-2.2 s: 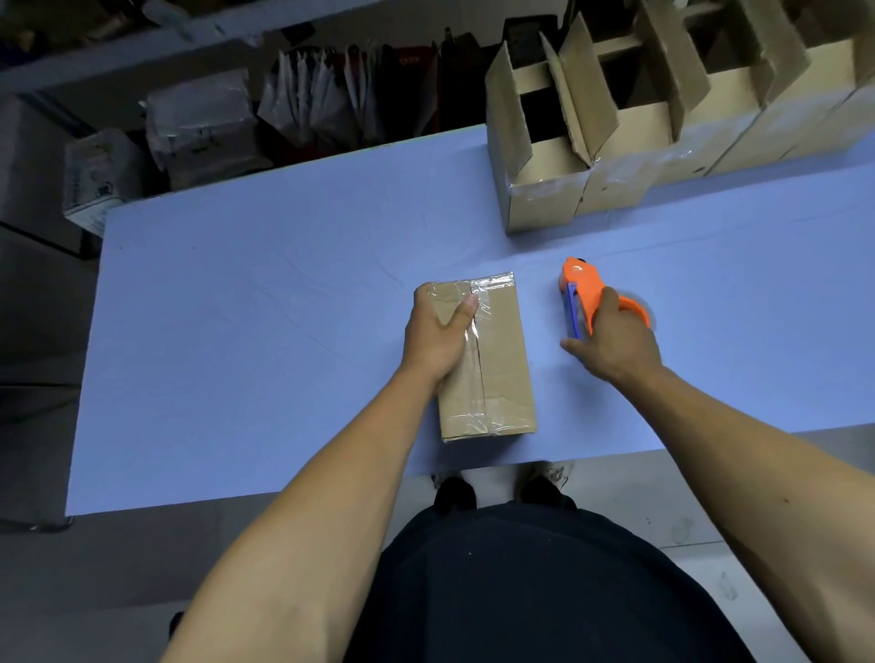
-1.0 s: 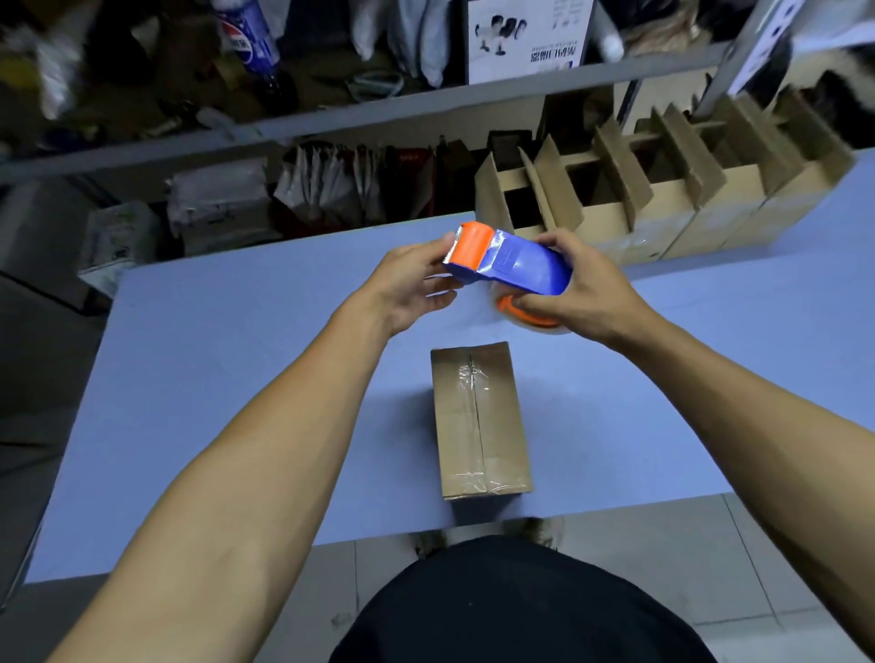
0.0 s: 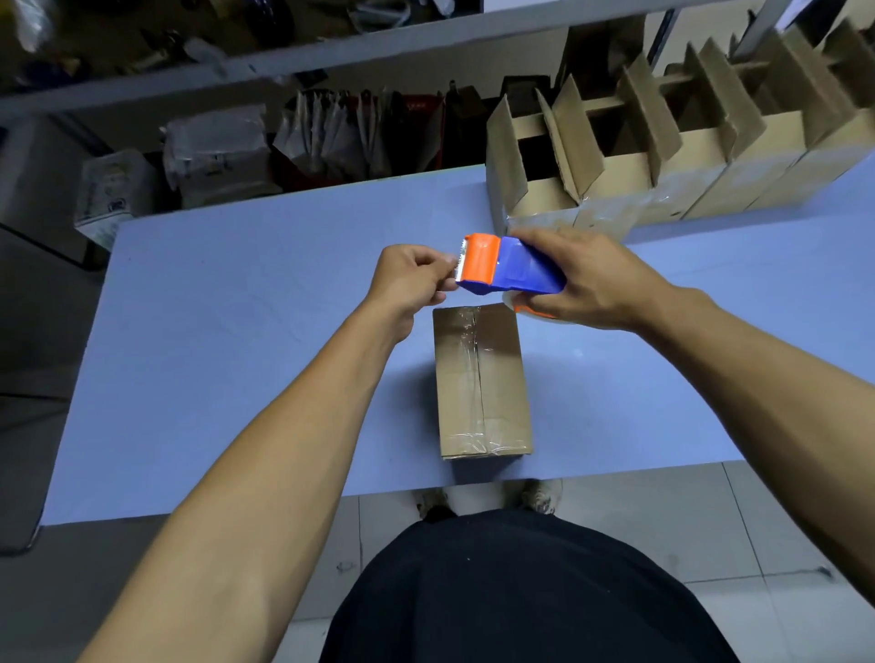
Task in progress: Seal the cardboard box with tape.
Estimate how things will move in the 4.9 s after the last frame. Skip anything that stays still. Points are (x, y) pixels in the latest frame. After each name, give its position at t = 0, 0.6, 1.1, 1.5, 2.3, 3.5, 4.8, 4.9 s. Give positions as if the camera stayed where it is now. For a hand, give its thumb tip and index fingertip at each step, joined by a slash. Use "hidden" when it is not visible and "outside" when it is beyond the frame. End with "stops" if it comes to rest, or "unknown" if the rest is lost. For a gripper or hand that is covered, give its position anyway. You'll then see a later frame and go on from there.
small brown cardboard box: (483, 381) (483, 381) (483, 381) (483, 381) (488, 382) (490, 380) (495, 373) (501, 373)
orange and blue tape dispenser: (515, 271) (537, 298) (539, 295) (551, 300) (635, 305) (612, 295) (577, 292) (581, 302)
left hand: (447, 258)/(451, 266) (418, 305)/(425, 308) (429, 306)/(435, 313) (420, 314)/(404, 313) (516, 349)/(468, 292) (518, 348)/(469, 292) (486, 329)/(457, 286) (495, 331)/(455, 282)
right hand: (518, 296)/(510, 240) (535, 315)/(526, 264) (538, 321)/(537, 264) (542, 326)/(540, 270) (584, 330)/(583, 271) (583, 326)/(581, 276) (566, 341)/(580, 277) (561, 351)/(564, 287)

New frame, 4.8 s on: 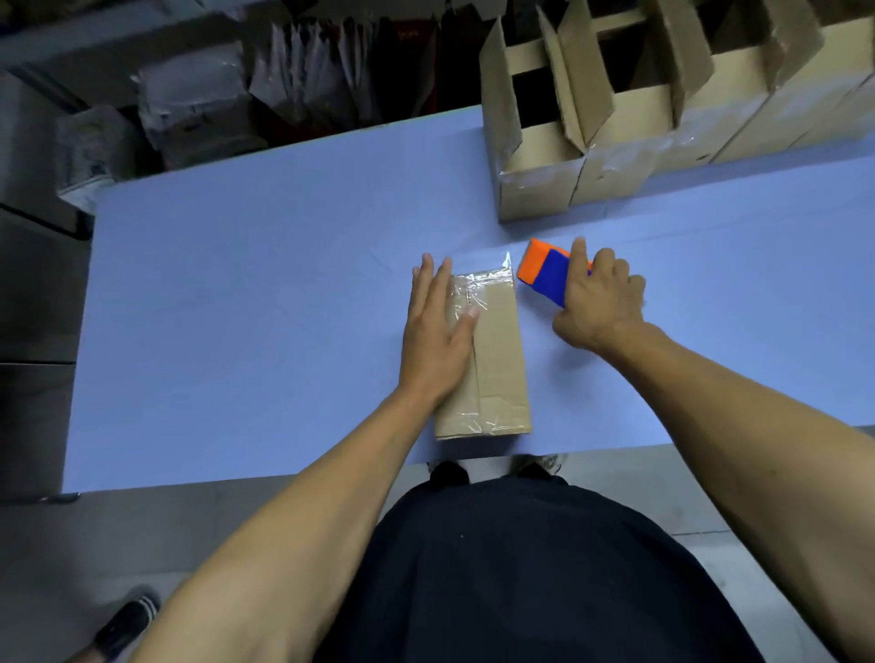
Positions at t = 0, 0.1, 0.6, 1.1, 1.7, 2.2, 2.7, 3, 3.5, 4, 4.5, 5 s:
small brown cardboard box: (481, 355) (487, 356) (490, 358) (456, 282) (446, 274) (454, 269) (450, 301) (448, 342) (455, 334) (460, 324) (341, 248) (178, 241)
orange and blue tape dispenser: (561, 279) (567, 289) (534, 341) stops
left hand: (472, 307)/(441, 259) (483, 308)/(439, 254) (459, 290)/(445, 282) (388, 220)/(397, 229) (397, 261)/(382, 244) (423, 280)/(404, 256) (400, 212)/(429, 231) (444, 305)/(444, 291) (428, 331)/(429, 310) (444, 317)/(443, 301) (309, 238)/(313, 224) (132, 226)/(142, 219)
right hand: (565, 314)/(583, 242) (559, 325)/(565, 253) (532, 265)/(522, 276) (474, 191)/(481, 211) (481, 245)/(484, 234) (486, 271)/(476, 246) (451, 251)/(463, 208) (464, 294)/(490, 290) (469, 288)/(478, 274) (470, 298)/(489, 269) (339, 214)/(363, 187) (138, 214)/(176, 195)

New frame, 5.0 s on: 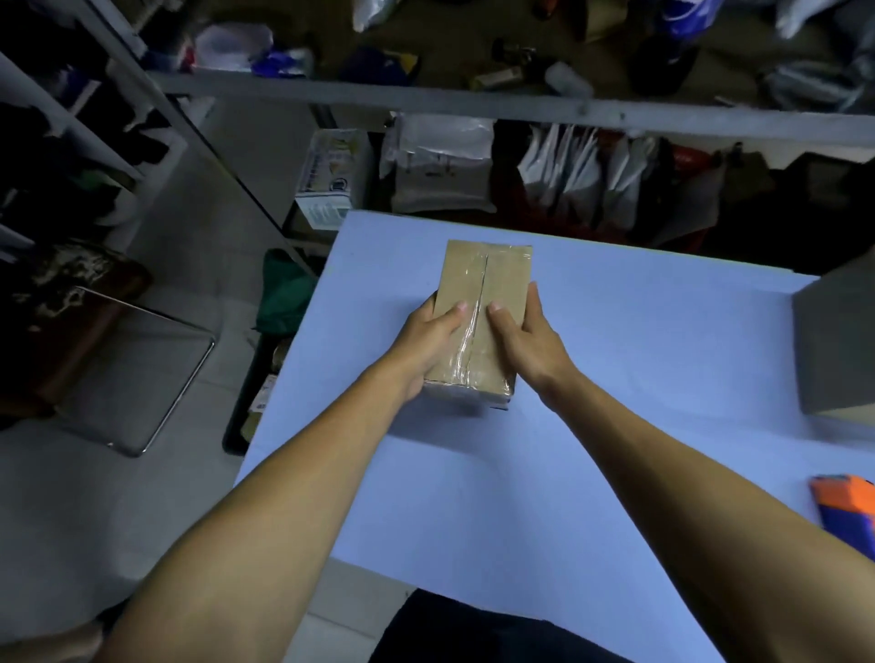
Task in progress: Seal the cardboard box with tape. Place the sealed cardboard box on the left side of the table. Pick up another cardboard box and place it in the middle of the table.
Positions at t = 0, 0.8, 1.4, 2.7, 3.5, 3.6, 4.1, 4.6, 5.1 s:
small brown cardboard box: (479, 321) (415, 249) (404, 247) stops
small brown cardboard box: (838, 342) (838, 342) (838, 342) outside (793, 366) (783, 372) (763, 370) (781, 404) (799, 442)
left hand: (464, 304)/(473, 298) (395, 224)/(402, 223) (508, 256)/(502, 205) outside (848, 422)/(854, 359) (845, 435)/(831, 369) (826, 366)/(787, 365) (828, 415)/(793, 396) (848, 454)/(784, 430)
right hand: (491, 301)/(509, 282) (416, 223)/(434, 215) (548, 285)/(569, 239) outside outside outside outside/(829, 374) outside/(859, 407) outside/(864, 461)

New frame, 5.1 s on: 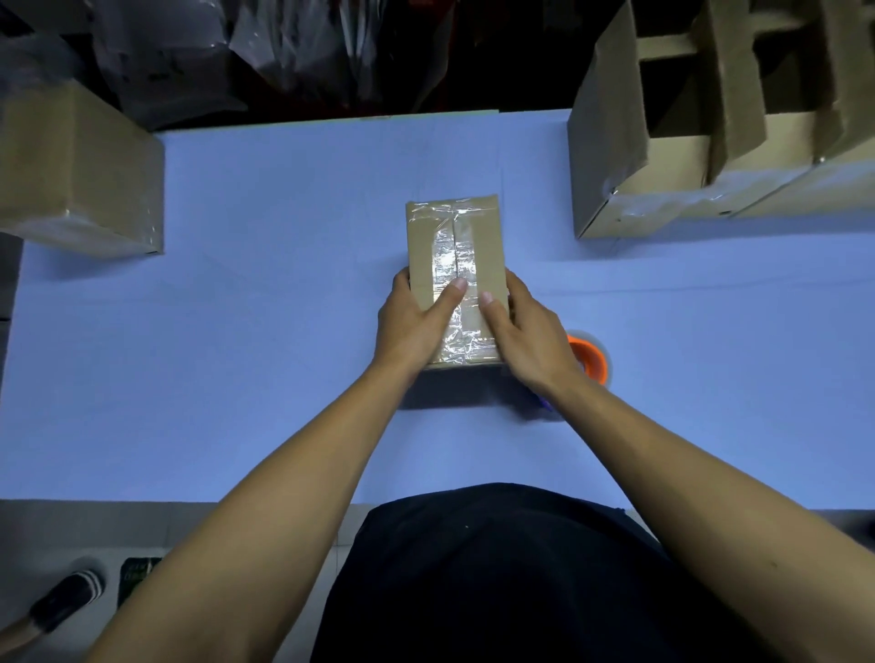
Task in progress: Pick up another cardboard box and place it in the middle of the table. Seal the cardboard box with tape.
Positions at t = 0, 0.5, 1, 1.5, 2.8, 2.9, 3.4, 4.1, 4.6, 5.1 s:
orange and blue tape dispenser: (577, 366) (546, 347) (617, 268) (533, 283) (480, 299) (477, 304) (493, 310) (531, 314) (511, 321) (508, 320)
small brown cardboard box: (458, 282) (462, 292) (477, 313) (503, 371) (518, 396) stops
left hand: (461, 281)/(434, 274) (464, 280)/(439, 270) (483, 305)/(468, 286) (511, 350)/(501, 316) (418, 273)/(444, 287) (426, 295)/(444, 298) (387, 291)/(400, 305) (407, 313)/(424, 327) (401, 328)/(411, 349) (415, 340)/(431, 357)
right hand: (491, 291)/(483, 284) (538, 362)/(565, 307) (624, 262)/(621, 257) (536, 333)/(542, 269) (484, 329)/(485, 239) (482, 333)/(480, 244) (501, 341)/(492, 250) (533, 347)/(523, 266) (512, 347)/(493, 267) (508, 346)/(490, 269)

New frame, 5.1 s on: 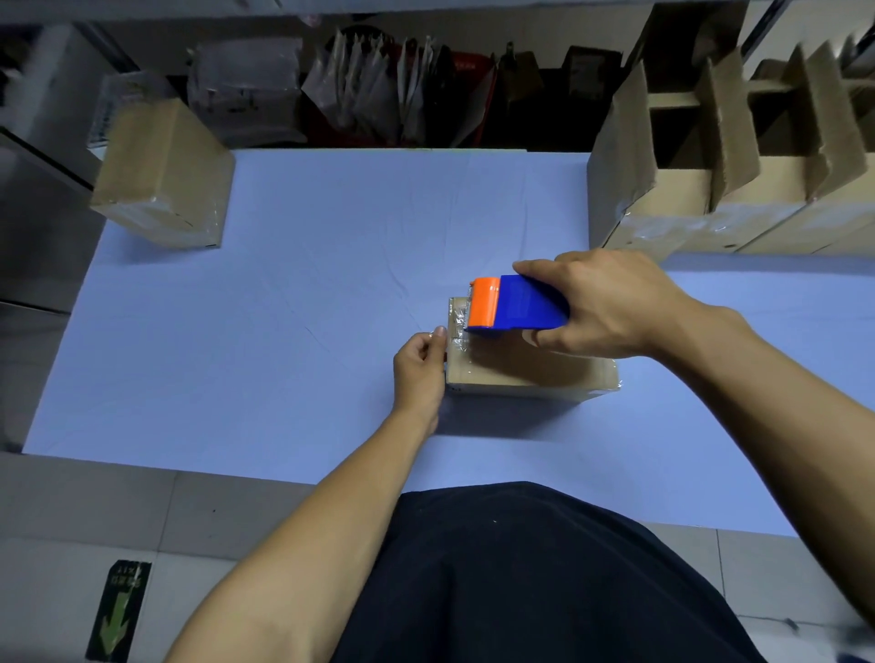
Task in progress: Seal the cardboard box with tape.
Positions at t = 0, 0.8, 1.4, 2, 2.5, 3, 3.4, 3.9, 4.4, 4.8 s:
orange and blue tape dispenser: (525, 305) (547, 302) (569, 303) (532, 290) (525, 296) (557, 320) (570, 328) (562, 334) (593, 360) (593, 363)
small brown cardboard box: (532, 354) (537, 354) (530, 329) (500, 307) (484, 302) (492, 305) (506, 310) (498, 298) (509, 302) (508, 302)
left hand: (438, 328)/(451, 346) (469, 317)/(457, 293) (450, 275)/(449, 257) (423, 260)/(436, 274) (418, 259)/(433, 270) (416, 263)/(431, 282) (456, 257)/(463, 234) (491, 273)/(498, 256) (530, 286)/(517, 259) (537, 285)/(532, 286)
right hand: (524, 323)/(512, 258) (539, 312)/(545, 260) (565, 315)/(572, 277) (529, 295)/(531, 252) (525, 299)/(520, 252) (558, 342)/(555, 265) (573, 351)/(572, 277) (567, 360)/(571, 285) (593, 389)/(606, 324) (594, 396)/(607, 335)

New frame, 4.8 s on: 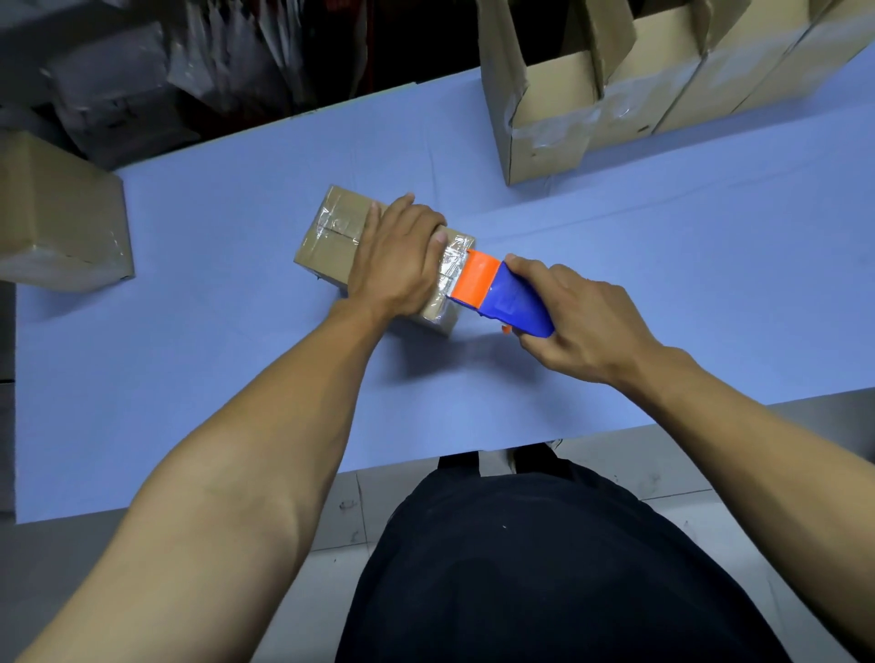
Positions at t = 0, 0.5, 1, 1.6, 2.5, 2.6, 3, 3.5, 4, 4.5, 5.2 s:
orange and blue tape dispenser: (506, 295) (502, 294) (500, 285) (498, 286) (530, 259) (528, 250) (506, 240) (480, 224) (528, 278) (532, 286) (537, 288)
small brown cardboard box: (384, 260) (382, 264) (382, 266) (379, 271) (379, 309) (377, 325) (439, 343) (422, 345) stops
left hand: (434, 229)/(436, 231) (457, 242)/(435, 237) (453, 261)/(449, 227) (452, 258)/(445, 229) (425, 267)/(415, 245) (408, 273)/(394, 260) (421, 280)/(394, 278) (402, 183)/(412, 204) (359, 241)/(363, 252) (374, 245)/(383, 252) (389, 249)/(363, 231)
right hand: (515, 328)/(512, 263) (487, 304)/(498, 257) (468, 287)/(495, 266) (480, 276)/(491, 250) (519, 300)/(537, 226) (530, 289)/(538, 226) (515, 273)/(516, 213) (486, 264)/(482, 192) (528, 310)/(533, 257) (531, 311)/(541, 267) (536, 317)/(546, 272)

